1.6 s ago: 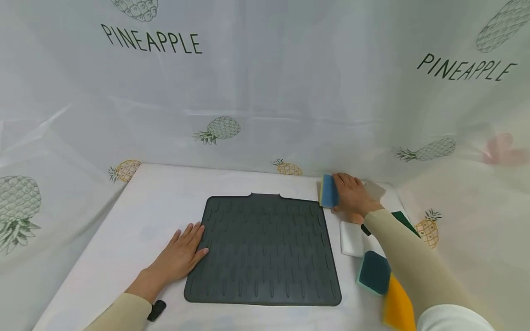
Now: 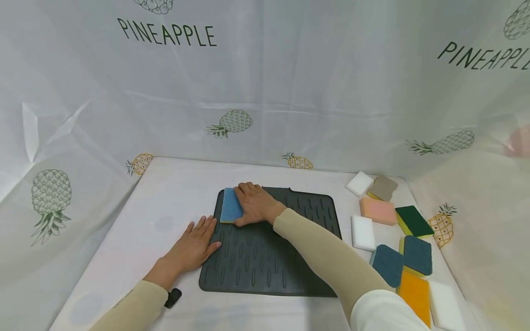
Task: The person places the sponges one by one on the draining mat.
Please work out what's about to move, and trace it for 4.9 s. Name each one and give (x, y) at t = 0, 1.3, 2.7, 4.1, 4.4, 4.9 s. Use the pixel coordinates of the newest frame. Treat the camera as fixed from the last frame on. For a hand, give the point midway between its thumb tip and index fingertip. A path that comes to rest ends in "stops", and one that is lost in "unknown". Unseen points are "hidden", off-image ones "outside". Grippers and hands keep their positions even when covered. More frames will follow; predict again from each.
white sponge: (359, 183) (359, 183) (360, 181) (304, 186) (284, 193) (264, 202)
right hand: (233, 206) (240, 198) (371, 188) (312, 189) (288, 195) (267, 205)

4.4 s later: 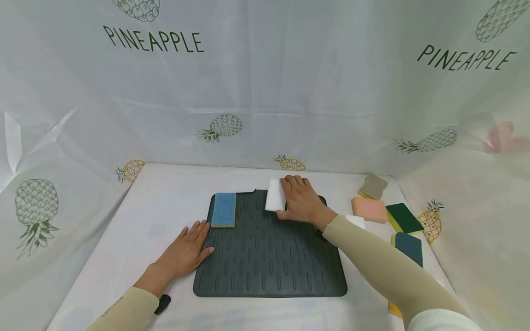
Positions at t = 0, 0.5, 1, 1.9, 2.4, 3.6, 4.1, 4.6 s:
white sponge: (276, 195) (256, 205) (248, 208) stops
right hand: (281, 196) (259, 207) (250, 209) (248, 211) (248, 211) (367, 184) (384, 187) (383, 188)

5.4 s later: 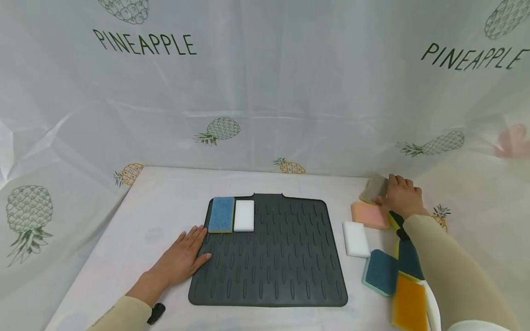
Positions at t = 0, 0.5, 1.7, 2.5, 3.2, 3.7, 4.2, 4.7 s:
gray-brown wavy sponge: (375, 190) (373, 189) (346, 185) (300, 201) (268, 212) stops
right hand: (387, 189) (387, 192) (354, 189) (307, 203) (273, 214) stops

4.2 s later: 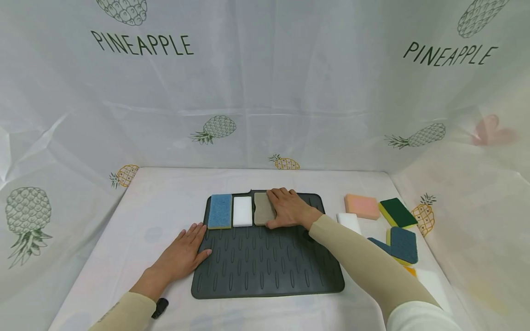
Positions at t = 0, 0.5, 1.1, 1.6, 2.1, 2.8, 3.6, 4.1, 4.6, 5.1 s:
right hand: (267, 208) (267, 209) (267, 208) (281, 199) (332, 191) (362, 219) (359, 230) (360, 233) (355, 232) (355, 233)

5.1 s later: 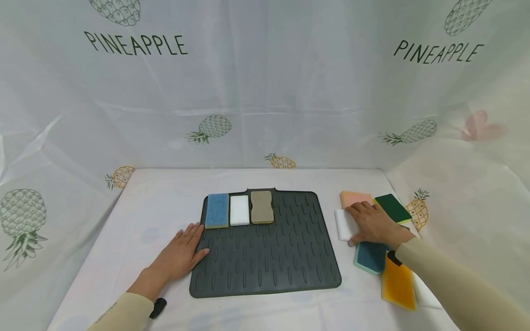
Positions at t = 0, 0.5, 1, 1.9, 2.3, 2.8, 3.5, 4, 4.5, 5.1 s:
white sponge: (345, 224) (341, 214) (296, 205) (284, 206) stops
pink sponge: (357, 199) (357, 199) (357, 199) (357, 199) (357, 199) (357, 199) (357, 199) (354, 199) (351, 197) (341, 192)
right hand: (350, 230) (345, 217) (299, 207) (287, 206) (286, 206) (290, 201) (365, 196) (369, 203) (361, 203) (349, 196)

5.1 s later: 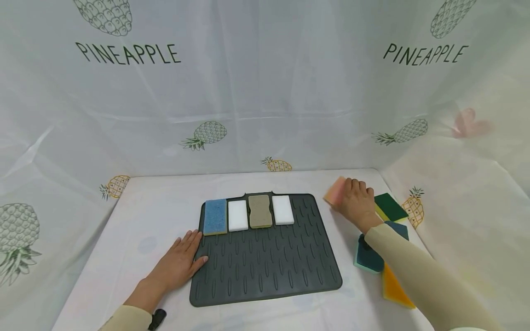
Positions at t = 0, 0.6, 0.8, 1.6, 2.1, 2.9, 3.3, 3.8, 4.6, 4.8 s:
pink sponge: (338, 193) (337, 190) (330, 191) (305, 206) stops
dark green and yellow sponge: (390, 208) (390, 208) (390, 208) (390, 208) (390, 208) (390, 208) (387, 207) (385, 206) stops
right hand: (346, 197) (346, 196) (339, 196) (312, 205) (309, 205) (319, 202) (352, 196) (396, 210) (388, 202) (392, 202)

